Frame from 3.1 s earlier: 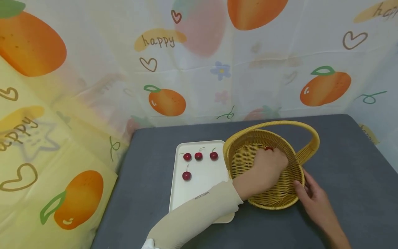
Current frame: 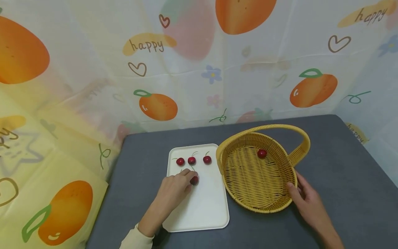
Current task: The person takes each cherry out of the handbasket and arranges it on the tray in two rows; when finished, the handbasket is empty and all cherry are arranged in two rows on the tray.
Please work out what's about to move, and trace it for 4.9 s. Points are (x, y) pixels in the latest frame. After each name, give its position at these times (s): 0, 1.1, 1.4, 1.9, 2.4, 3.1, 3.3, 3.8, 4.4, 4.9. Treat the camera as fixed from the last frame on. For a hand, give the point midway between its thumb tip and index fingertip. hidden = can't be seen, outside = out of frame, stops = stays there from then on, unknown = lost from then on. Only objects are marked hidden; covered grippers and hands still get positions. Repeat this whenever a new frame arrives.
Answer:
left hand: (189, 180) (195, 178) (200, 181) (225, 195) (266, 190) (268, 158) (267, 157) (267, 153) (265, 156) (260, 154)

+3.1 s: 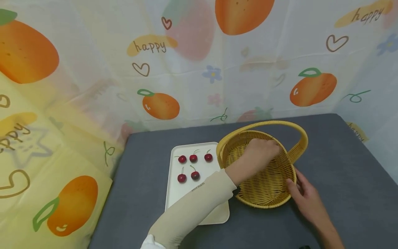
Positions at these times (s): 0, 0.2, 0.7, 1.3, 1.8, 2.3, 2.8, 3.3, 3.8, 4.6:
dark red cherry: hidden hidden hidden hidden hidden hidden hidden (264, 190) (201, 179) hidden
left hand: (268, 155) (267, 155) (267, 151) (265, 154) (260, 152) (265, 153) (276, 168) (259, 189) (198, 180) unknown

